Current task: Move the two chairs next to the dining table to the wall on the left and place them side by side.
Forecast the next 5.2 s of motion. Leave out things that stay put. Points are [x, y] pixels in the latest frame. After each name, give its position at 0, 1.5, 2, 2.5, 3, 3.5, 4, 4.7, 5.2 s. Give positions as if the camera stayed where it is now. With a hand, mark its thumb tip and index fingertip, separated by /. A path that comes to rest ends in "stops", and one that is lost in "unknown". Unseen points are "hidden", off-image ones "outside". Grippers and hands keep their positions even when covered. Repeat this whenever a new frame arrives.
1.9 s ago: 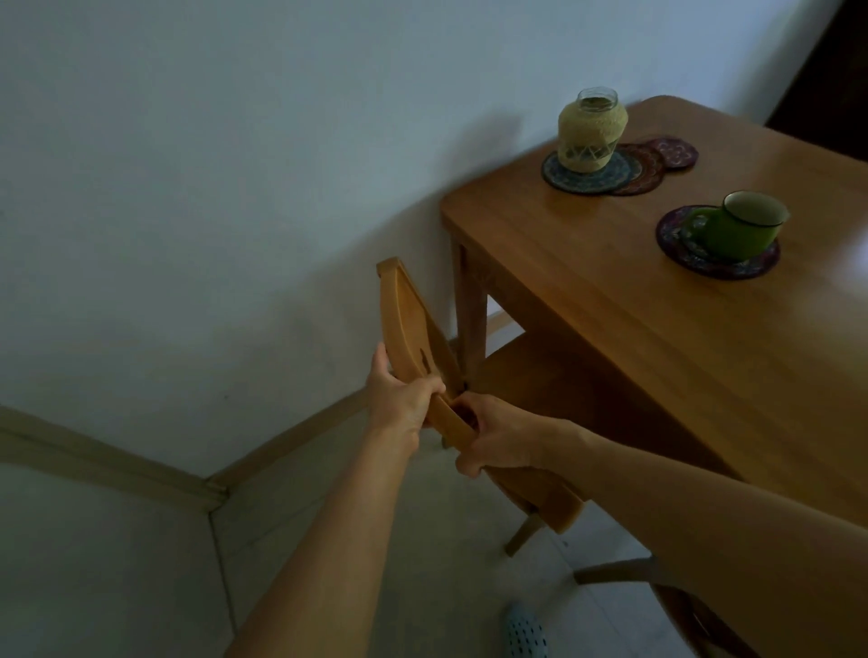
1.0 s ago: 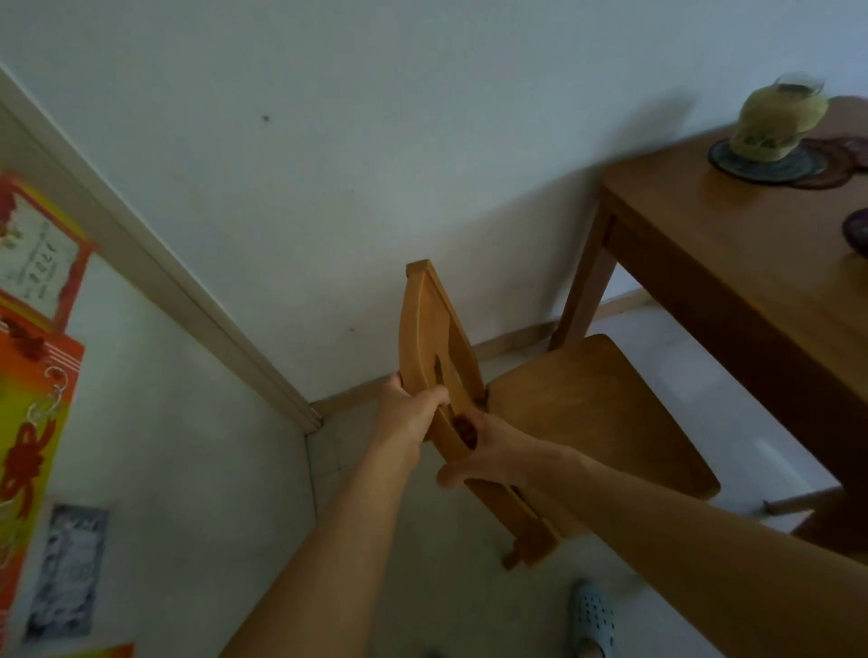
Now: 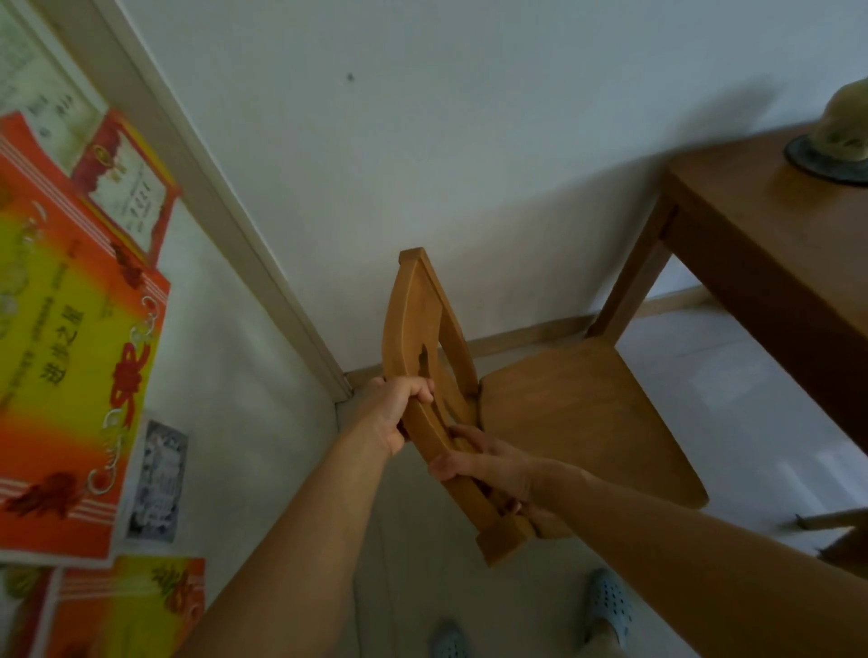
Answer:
wooden dining chair: [495, 414] [403, 450] [416, 462] stops
wooden dining chair: [841, 532] [841, 532] [841, 532] [841, 532] [841, 532] outside outside outside outside
left hand: [430, 403]/[434, 388] [240, 431]/[209, 404] [498, 588]/[485, 547] outside outside outside outside outside outside
right hand: [427, 470]/[441, 428] [360, 479]/[367, 487] [624, 594]/[608, 585] outside outside outside outside outside outside

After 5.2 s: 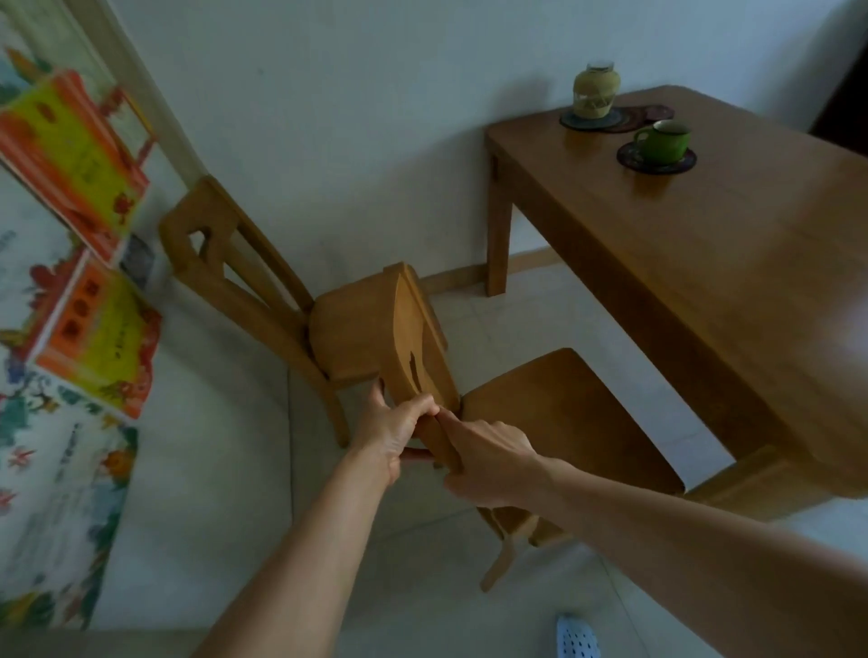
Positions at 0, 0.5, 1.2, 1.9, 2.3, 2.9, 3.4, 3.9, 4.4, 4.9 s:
wooden dining chair: [499, 421] [435, 470] [439, 471] [374, 550] [330, 581] [315, 605] [279, 610] stops
left hand: [435, 409]/[402, 374] [311, 502]/[293, 460] [325, 527]/[276, 484] outside/[105, 649] outside outside outside/[204, 604] [518, 470]/[513, 451] [446, 361]/[440, 351] [338, 287]/[336, 284]
right hand: [448, 463]/[427, 403] [320, 563]/[296, 493] [343, 607]/[308, 519] outside outside outside outside/[289, 655] [620, 470]/[604, 470] [541, 340]/[527, 345] [409, 256]/[406, 266]

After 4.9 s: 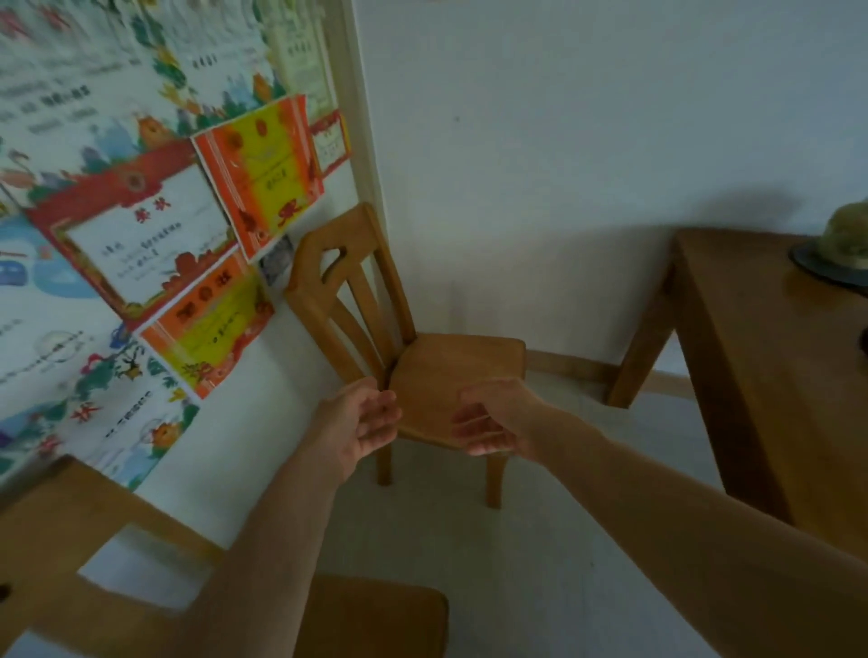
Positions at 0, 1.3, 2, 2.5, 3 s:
wooden dining chair: [404, 360] [392, 346] [346, 393] [319, 426] [321, 442]
left hand: [374, 393]/[380, 384] [310, 294]/[301, 293] [228, 361]/[211, 358] [174, 400]/[151, 397] [160, 412]/[143, 410]
right hand: [464, 397]/[456, 405] [294, 271]/[300, 305] [207, 328]/[232, 356] [148, 369]/[187, 389] [145, 389]/[184, 400]

